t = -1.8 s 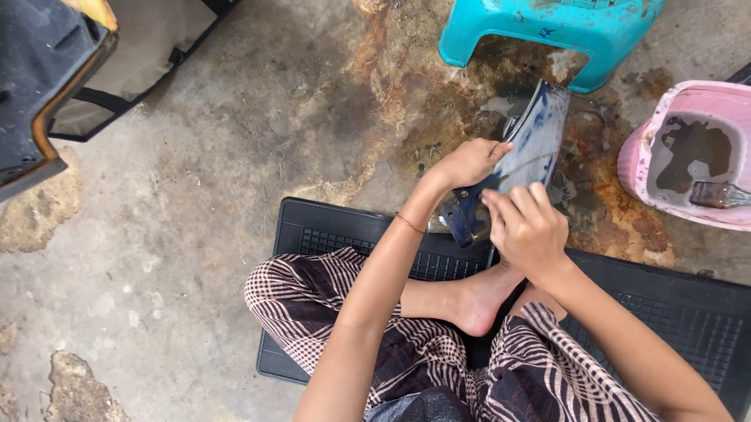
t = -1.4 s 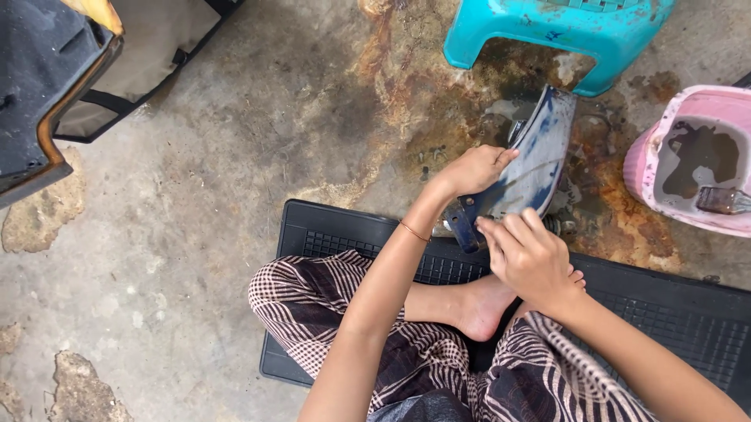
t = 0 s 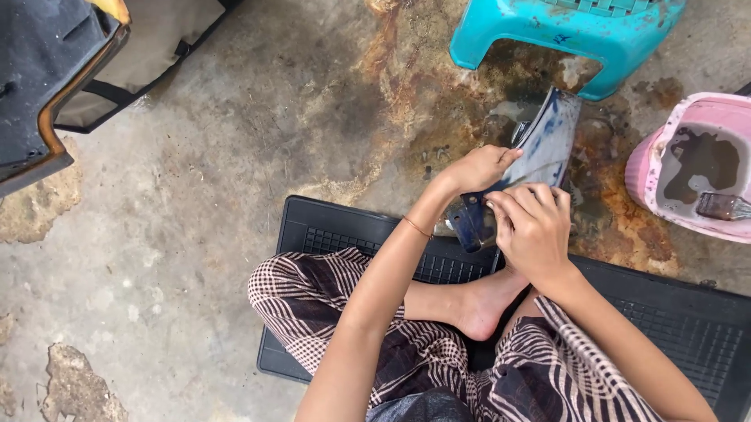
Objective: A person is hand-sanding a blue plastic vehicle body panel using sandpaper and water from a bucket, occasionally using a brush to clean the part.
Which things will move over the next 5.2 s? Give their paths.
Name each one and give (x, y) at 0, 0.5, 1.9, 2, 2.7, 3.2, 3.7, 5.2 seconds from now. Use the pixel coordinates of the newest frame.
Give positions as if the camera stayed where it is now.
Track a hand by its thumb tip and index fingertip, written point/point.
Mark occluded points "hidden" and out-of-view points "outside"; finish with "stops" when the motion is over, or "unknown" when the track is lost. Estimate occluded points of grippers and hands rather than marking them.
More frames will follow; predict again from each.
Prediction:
folded reddish-brown sandpaper: (487, 199) (488, 200) (492, 217) (499, 201) (483, 218) (500, 195) (488, 216) (485, 222)
right hand: (494, 194)/(492, 192) (495, 196)/(498, 193) (500, 213)/(508, 222) (501, 199)/(511, 207) (483, 216)/(494, 230) (502, 190)/(512, 204) (490, 210)/(501, 224) (487, 220)/(498, 233)

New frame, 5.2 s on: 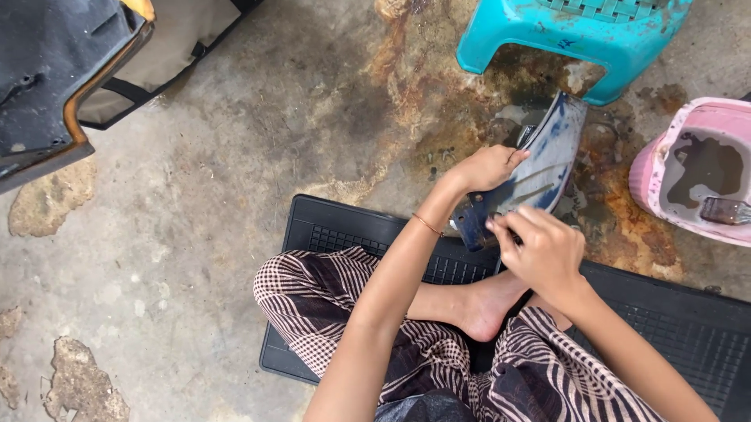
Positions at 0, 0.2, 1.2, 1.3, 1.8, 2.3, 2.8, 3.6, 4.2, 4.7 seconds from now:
folded reddish-brown sandpaper: (490, 222) (493, 215) (491, 238) (489, 238) (487, 227) (487, 233) (491, 246) (496, 216) (496, 231) (494, 213)
right hand: (493, 219)/(503, 232) (493, 216)/(504, 228) (494, 235)/(499, 244) (492, 235)/(498, 244) (489, 227)/(495, 235) (491, 230)/(495, 237) (495, 246)/(498, 251) (501, 212)/(507, 227) (500, 231)/(506, 242) (495, 209)/(502, 223)

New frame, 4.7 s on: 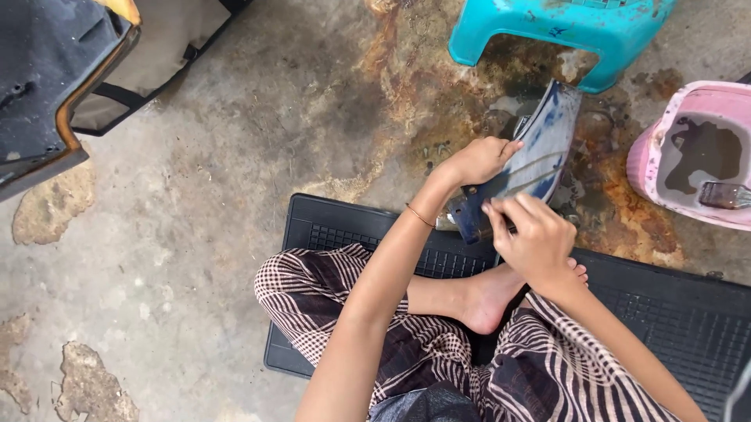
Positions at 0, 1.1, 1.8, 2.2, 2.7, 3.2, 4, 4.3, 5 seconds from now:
folded reddish-brown sandpaper: (487, 205) (491, 221) (488, 217) (486, 225) (483, 193) (482, 225) (484, 215) stops
left hand: (518, 142)/(507, 163) (518, 143)/(503, 164) (519, 144)/(504, 165) (521, 144)/(507, 167) (520, 144)/(505, 165) (521, 144)/(508, 166) (501, 151)/(488, 170) stops
right hand: (488, 202)/(495, 215) (492, 220)/(502, 231) (490, 214)/(500, 227) (490, 222)/(500, 234) (487, 187)/(496, 198) (484, 222)/(491, 233) (487, 214)/(493, 223) (485, 214)/(493, 224) (490, 216)/(498, 228)

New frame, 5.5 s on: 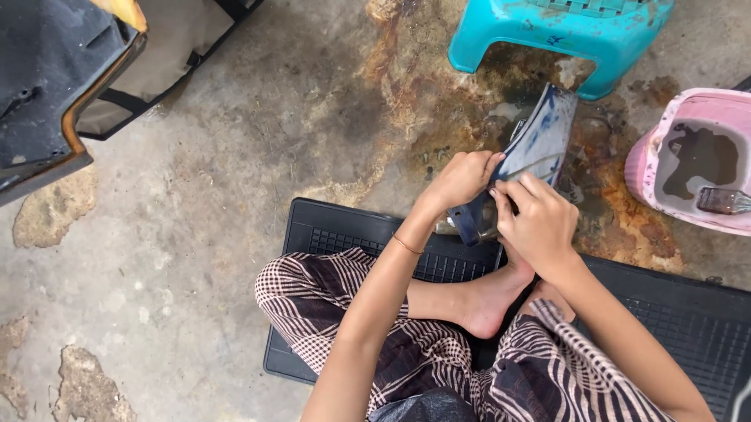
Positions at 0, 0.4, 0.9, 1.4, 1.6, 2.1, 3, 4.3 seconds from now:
folded reddish-brown sandpaper: (494, 189) (483, 211) (479, 205) (480, 237) (476, 220) (478, 233) (481, 243) (477, 228)
right hand: (496, 185)/(501, 195) (485, 210)/(493, 224) (482, 202)/(489, 215) (484, 239)/(489, 248) (482, 222)/(484, 227) (485, 233)/(485, 239) (486, 242)/(489, 251) (479, 227)/(482, 236)

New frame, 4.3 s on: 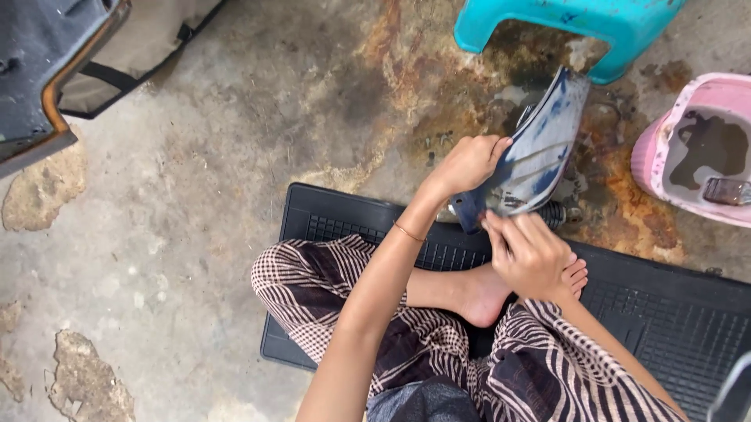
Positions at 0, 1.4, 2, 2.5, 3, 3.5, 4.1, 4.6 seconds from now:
blue and gray plastic body panel: (533, 155) (530, 156) (514, 125) (493, 113) (506, 109) (511, 110) (521, 108) (511, 105)
folded reddish-brown sandpaper: (483, 218) (533, 187) (744, 251) outside outside outside outside (702, 185)
worn paintbrush: (745, 193) (745, 193) (745, 193) outside outside outside (681, 110) (638, 172)
left hand: (508, 140)/(495, 161) (501, 136)/(491, 159) (483, 113)/(485, 134) (457, 123)/(464, 145) (480, 121)/(488, 142) (489, 128)/(496, 149) (511, 140)/(514, 160) (503, 142)/(509, 160)
right hand: (486, 217)/(488, 226) (539, 189)/(541, 184) outside outside outside outside outside (703, 156)/(740, 155)

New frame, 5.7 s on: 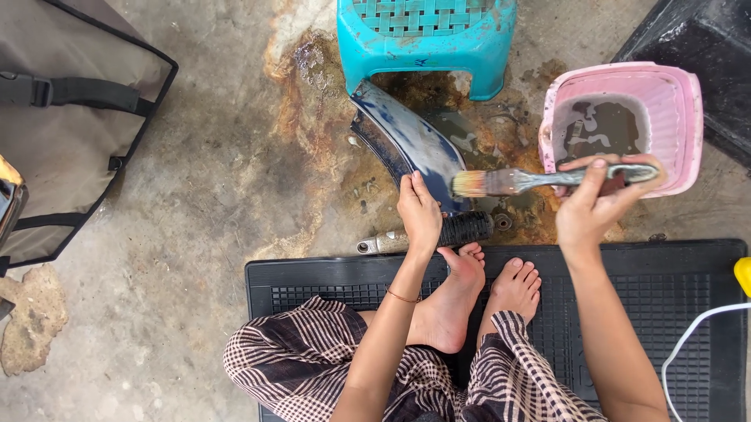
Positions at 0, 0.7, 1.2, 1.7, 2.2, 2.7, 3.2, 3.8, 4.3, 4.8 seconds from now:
blue and gray plastic body panel: (411, 145) (413, 146) (384, 163) (384, 175) (411, 179) (427, 172) (431, 169) (419, 164) (421, 172) (423, 164)
folded reddish-brown sandpaper: (610, 183) (617, 209) (704, 202) (714, 212) (706, 205) (432, 216) (437, 116) (408, 215) (412, 179) (413, 187)
worn paintbrush: (547, 179) (569, 196) (676, 153) (662, 169) (649, 160) stops
left hand: (415, 176)/(425, 191) (406, 173)/(420, 185) (366, 187)/(379, 205) (358, 191)/(370, 205) (384, 188)/(383, 210) (393, 185)/(390, 206) (397, 181)/(395, 206) (389, 174)/(391, 184) (396, 172)/(396, 184) (398, 170)/(399, 182)
right hand: (603, 160)/(621, 160) (621, 181)/(638, 190) (730, 179)/(749, 187) (722, 185)/(722, 198) (743, 220)/(716, 209) (441, 223)/(436, 220) (446, 118)/(445, 117) (420, 216)/(413, 218) (421, 181)/(417, 181) (421, 194)/(417, 195)

